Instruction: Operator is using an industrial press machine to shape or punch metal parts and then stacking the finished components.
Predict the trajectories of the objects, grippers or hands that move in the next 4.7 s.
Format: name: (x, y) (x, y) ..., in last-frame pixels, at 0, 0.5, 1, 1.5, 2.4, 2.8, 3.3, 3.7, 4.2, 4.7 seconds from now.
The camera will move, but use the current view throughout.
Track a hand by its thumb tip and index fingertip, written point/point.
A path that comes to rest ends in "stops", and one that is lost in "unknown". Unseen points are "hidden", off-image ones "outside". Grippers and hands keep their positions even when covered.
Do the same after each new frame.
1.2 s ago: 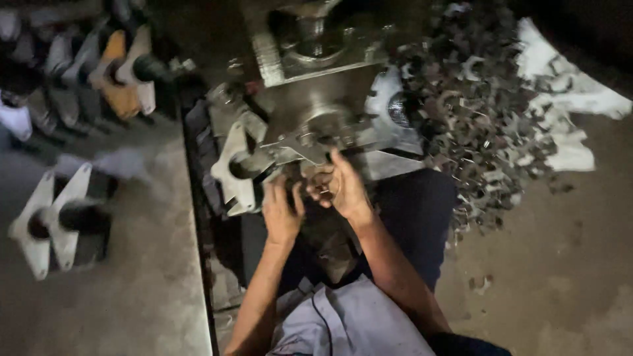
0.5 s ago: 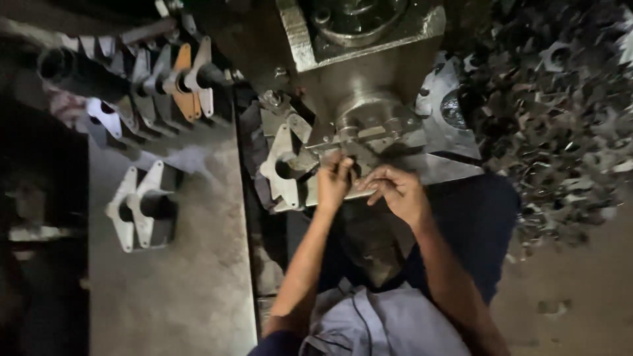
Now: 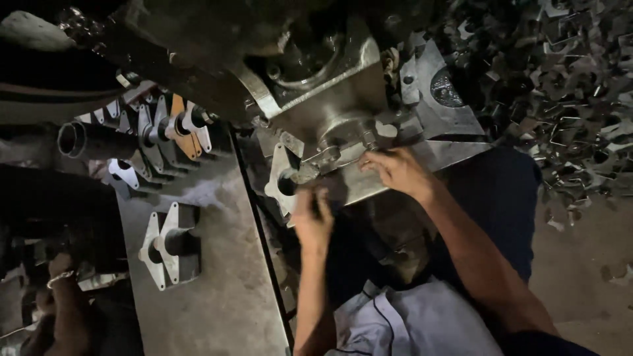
flat notched metal plate: (351, 152) (361, 140) hidden hidden hidden hidden hidden hidden hidden hidden
flat notched metal plate: (276, 182) (279, 170) (325, 183) (333, 183) (356, 169) (354, 160) (361, 148) hidden hidden hidden
flat notched metal plate: hidden hidden (276, 192) (276, 192) (276, 192) (276, 192) (280, 178) (271, 170) (266, 178) (342, 186)
left hand: (319, 191)/(315, 183) (272, 186)/(266, 194) (323, 179)/(328, 193) (332, 194)/(330, 203) (342, 182)/(350, 176) (346, 202)/(349, 195) (274, 186)/(263, 200) (262, 191)/(260, 200) (258, 188)/(254, 190) (333, 185)/(336, 192)
right hand: (371, 163)/(362, 161) (387, 139)/(384, 134) (376, 185)/(368, 189) (357, 184)/(359, 193) (368, 191)/(359, 194) (371, 172)/(360, 169) (383, 151)/(387, 147) (469, 119)/(447, 122) (345, 212)/(340, 214) (354, 197)/(353, 214)

